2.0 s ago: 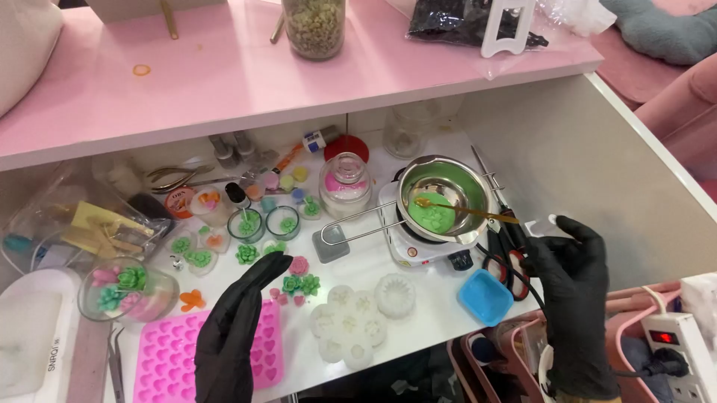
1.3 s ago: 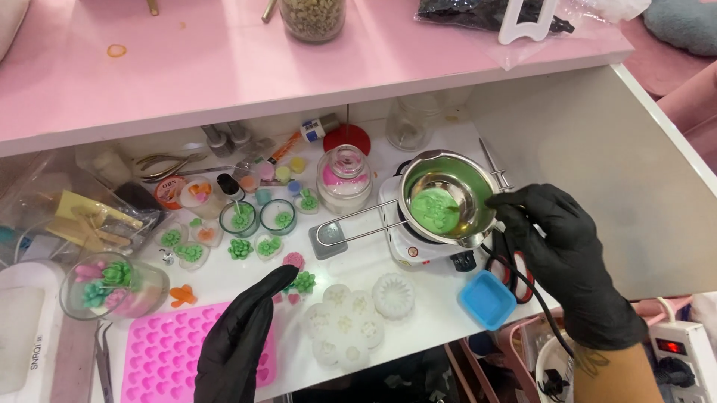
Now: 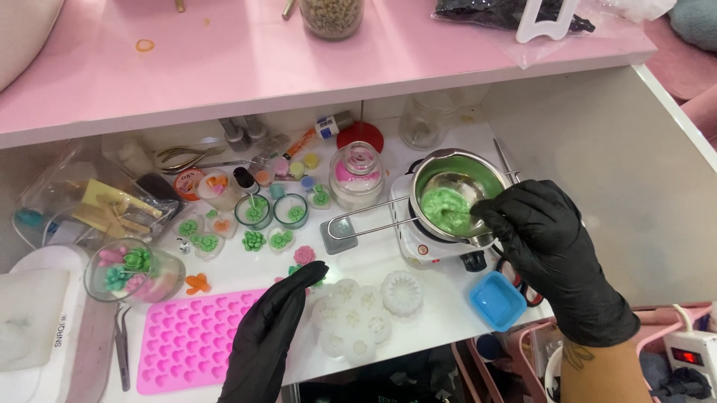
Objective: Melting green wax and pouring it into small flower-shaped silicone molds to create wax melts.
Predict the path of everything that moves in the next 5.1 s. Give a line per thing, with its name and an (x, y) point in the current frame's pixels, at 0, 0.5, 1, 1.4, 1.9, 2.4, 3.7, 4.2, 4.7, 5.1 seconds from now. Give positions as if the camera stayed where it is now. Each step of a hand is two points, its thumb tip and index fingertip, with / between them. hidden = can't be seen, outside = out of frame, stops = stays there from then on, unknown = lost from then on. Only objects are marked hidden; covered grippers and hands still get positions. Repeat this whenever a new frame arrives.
left hand: (297, 301)/(311, 271) (296, 304)/(312, 275) (280, 302)/(294, 268) (249, 299)/(241, 277) (216, 317)/(211, 297) (208, 366)/(197, 345) unknown
right hand: (492, 224)/(485, 205) (486, 218)/(478, 201) (499, 221)/(490, 204) (565, 264)/(560, 253) (393, 306)/(383, 285) (189, 255)/(190, 231) (467, 199)/(479, 194) (342, 335)/(323, 313) (307, 346)/(290, 324) (326, 347)/(310, 325)

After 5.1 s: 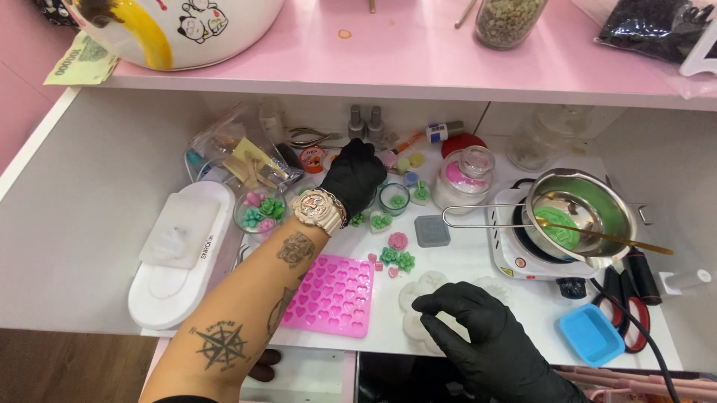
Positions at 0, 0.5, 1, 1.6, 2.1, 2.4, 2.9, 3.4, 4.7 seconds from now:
left hand: (368, 179)/(375, 174) (534, 201)/(539, 190) (511, 165)/(507, 164) (436, 187)/(435, 171) (418, 185)/(416, 180) (414, 185)/(412, 180) (383, 213)/(382, 208) (376, 228)/(375, 223) (373, 236)/(372, 232)
right hand: (432, 327)/(420, 303) (467, 343)/(458, 319) (488, 363)/(477, 335) (469, 356)/(458, 330) (463, 335)/(455, 314) (464, 338)/(455, 315) (460, 339)/(450, 311) (458, 335)/(449, 313) (454, 340)/(446, 318)

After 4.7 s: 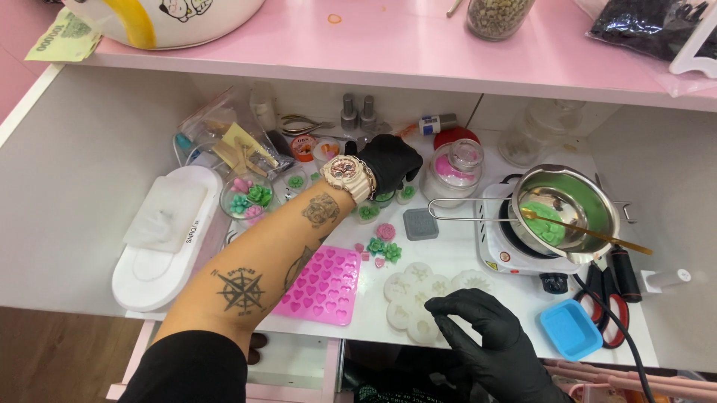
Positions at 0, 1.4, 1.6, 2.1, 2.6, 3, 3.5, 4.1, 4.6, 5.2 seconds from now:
long gold stirring spoon: (587, 232) (587, 232) (587, 232) (587, 232) (587, 232) (587, 232) (587, 232) (587, 232) (587, 232) (561, 226)
left hand: (365, 226)/(364, 221) (399, 170)/(396, 165) (407, 175)/(405, 169) (311, 229)/(314, 222) (301, 267)/(298, 257) (310, 263)/(309, 255) (315, 259)/(315, 248) (352, 184)/(346, 149) (363, 182)/(356, 150) (354, 175)/(347, 156)
right hand: (441, 327)/(433, 305) (442, 320)/(433, 300) (440, 296)/(429, 272) (391, 232)/(399, 190) (406, 206)/(403, 195) (392, 219)/(390, 205) (401, 222)/(394, 208) (472, 260)/(469, 238) (589, 207)/(590, 204) (572, 264)/(565, 240)

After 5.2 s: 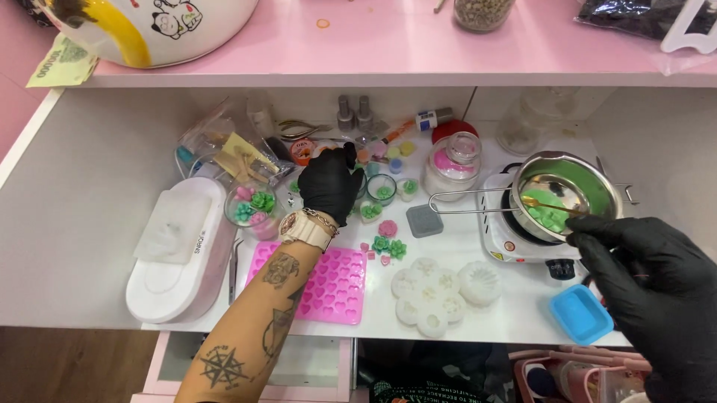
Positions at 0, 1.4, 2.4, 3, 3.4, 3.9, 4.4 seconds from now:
long gold stirring spoon: (574, 212) (579, 209) (594, 209) stops
small glass candle with orange and pink topping: (333, 150) (333, 150) (333, 150) (333, 150) (343, 139) stops
left hand: (361, 171)/(353, 153) (301, 214)/(302, 205) (321, 167)/(321, 161) (327, 170)/(329, 170) (346, 163)/(339, 161) (336, 167)/(335, 166) (328, 167)/(327, 164)
right hand: (587, 249)/(579, 225) (588, 200)/(579, 185) (617, 285)/(603, 262) (493, 318)/(478, 292) (496, 323)/(480, 295) (484, 324)/(469, 299) (358, 244)/(352, 235)

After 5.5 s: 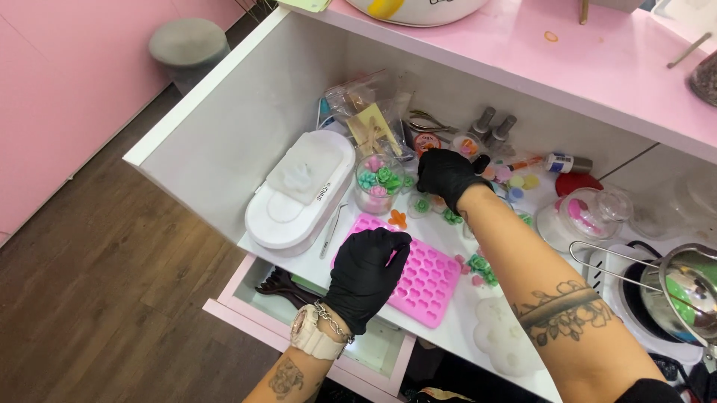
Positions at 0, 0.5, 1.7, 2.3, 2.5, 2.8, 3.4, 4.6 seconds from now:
small green wax succulent: (421, 205) (421, 205) (421, 205) (421, 207) (419, 212) hidden hidden outside
small green wax succulent: (409, 180) (409, 180) (409, 180) (409, 180) (409, 180) (409, 180) (413, 182) outside
tiny green wax piece: hidden (436, 221) hidden (450, 246) stops
left hand: (404, 250)/(407, 240) (408, 244)/(410, 234) (424, 245)/(424, 238) (412, 244)/(408, 246) (414, 244)/(411, 243) (414, 244)/(411, 241) (411, 245)/(408, 246) (439, 285)/(452, 265)
right hand: (420, 191)/(425, 175) (437, 211)/(433, 205) (452, 237)/(445, 236) (419, 218)/(421, 198) (420, 224)/(424, 203) (433, 219)/(439, 206) (402, 191)/(415, 177) outside

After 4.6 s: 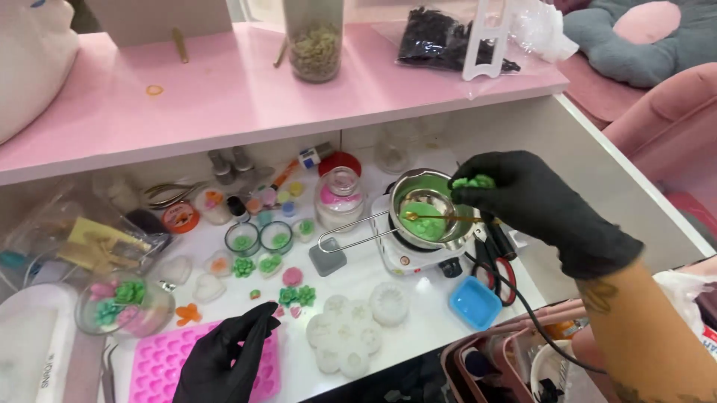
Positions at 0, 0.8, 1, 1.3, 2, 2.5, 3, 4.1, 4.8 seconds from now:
tiny green wax piece: (255, 294) (255, 294) (255, 294) (255, 294) (255, 294) (286, 295) (325, 296) (451, 187) hidden
left hand: (261, 335)/(267, 304) (254, 334)/(253, 308) (246, 328)/(245, 306) (235, 325)/(232, 308) (242, 305)/(239, 289) (259, 287)/(261, 281) (317, 310)/(320, 293) (338, 314)/(361, 295) (300, 327)/(320, 309)
right hand: (457, 201)/(451, 189) (442, 201)/(444, 186) (352, 294)/(344, 278) (279, 262)/(276, 242) (283, 260)/(284, 250) (292, 286)/(283, 270) (354, 317)/(347, 297) (449, 198)/(443, 190) (452, 191)/(448, 185)

